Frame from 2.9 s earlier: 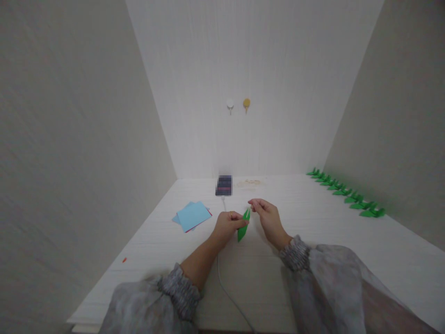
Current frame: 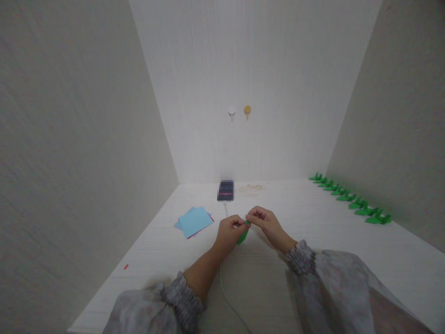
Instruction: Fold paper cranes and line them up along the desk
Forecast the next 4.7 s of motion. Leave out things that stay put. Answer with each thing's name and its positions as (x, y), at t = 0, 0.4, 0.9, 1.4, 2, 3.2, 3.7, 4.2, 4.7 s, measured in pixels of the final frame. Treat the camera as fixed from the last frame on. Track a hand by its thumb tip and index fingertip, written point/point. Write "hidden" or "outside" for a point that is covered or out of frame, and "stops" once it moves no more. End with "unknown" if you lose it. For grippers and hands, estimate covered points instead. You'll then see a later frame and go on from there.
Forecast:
left hand: (250, 224)/(244, 229) (251, 223)/(246, 227) (249, 222)/(243, 227) (249, 223)/(242, 228) (250, 224)/(243, 228) (247, 220)/(244, 223) (249, 223)/(247, 224) (246, 220)/(244, 222) (243, 216)/(244, 220)
right hand: (248, 216)/(249, 219) (248, 215)/(249, 220) (249, 213)/(250, 220) (247, 216)/(249, 220) (249, 216)/(248, 221) (245, 217)/(245, 219) (248, 215)/(247, 220) (252, 208)/(250, 214) (245, 220)/(248, 226)

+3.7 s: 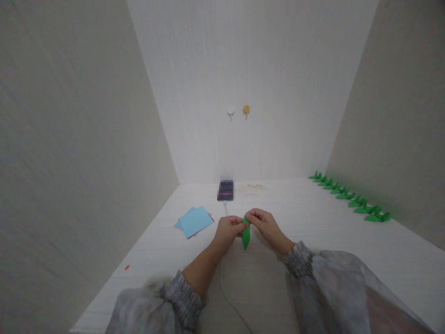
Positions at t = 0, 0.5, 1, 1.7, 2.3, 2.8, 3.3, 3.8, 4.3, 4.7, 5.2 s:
green paper crane: (246, 233) (243, 227) (243, 226) (240, 226) (246, 221) (244, 220) (243, 222) (244, 222) (243, 228) (245, 233) (242, 232)
left hand: (249, 224)/(247, 224) (246, 221)/(244, 223) (243, 217)/(243, 220) (241, 217)/(237, 211) (244, 221)/(245, 215) (243, 216)/(243, 217) (244, 216)/(239, 214) (246, 218)/(238, 213) (244, 215)/(244, 219) (245, 216)/(242, 222) (239, 211)/(236, 222)
right hand: (247, 216)/(247, 221) (251, 209)/(250, 215) (244, 221)/(248, 226) (243, 228)/(241, 221) (247, 218)/(246, 221) (247, 218)/(248, 219) (246, 218)/(249, 221) (246, 219)/(250, 216) (243, 224)/(245, 218) (241, 228)/(248, 230) (239, 231)/(242, 234)

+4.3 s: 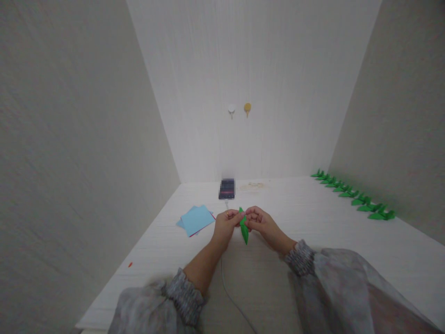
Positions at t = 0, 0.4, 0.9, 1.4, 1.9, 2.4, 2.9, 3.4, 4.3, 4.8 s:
green paper crane: (244, 226) (247, 231) (244, 230) (249, 229) (248, 233) (248, 231) (247, 210) (242, 216) (244, 216) (246, 211)
left hand: (246, 213)/(246, 218) (247, 214)/(243, 220) (240, 209)/(237, 221) (250, 216)/(246, 221) (247, 214)/(244, 225) (250, 216)/(245, 224) (241, 206)/(242, 211) (242, 208)/(242, 213) (245, 216)/(240, 209) (249, 217)/(246, 216)
right hand: (244, 223)/(247, 216) (243, 227)/(249, 228) (240, 229)/(244, 232) (245, 224)/(245, 229) (242, 228)/(248, 233) (244, 224)/(244, 230) (247, 214)/(247, 217) (246, 224)/(239, 214) (248, 221)/(244, 221) (250, 216)/(249, 217)

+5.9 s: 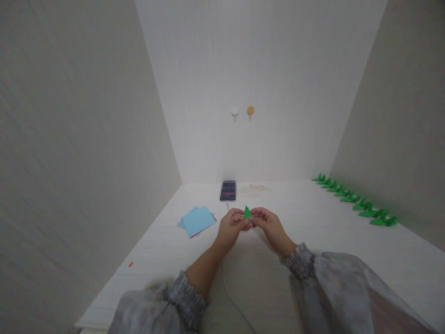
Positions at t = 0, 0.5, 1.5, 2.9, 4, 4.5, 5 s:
green paper crane: (248, 214) (249, 216) (251, 221) (250, 223) (249, 220) (247, 213) (248, 211)
left hand: (251, 221)/(244, 215) (250, 219)/(253, 216) (253, 227)/(252, 232) (255, 228)/(250, 229) (254, 225)/(249, 227) (251, 217)/(250, 214) (250, 216)/(249, 213)
right hand: (250, 218)/(251, 214) (251, 216)/(248, 217) (252, 216)/(254, 219) (253, 217)/(253, 211) (258, 208)/(255, 215) (250, 215)/(250, 215) (251, 214)/(250, 215)

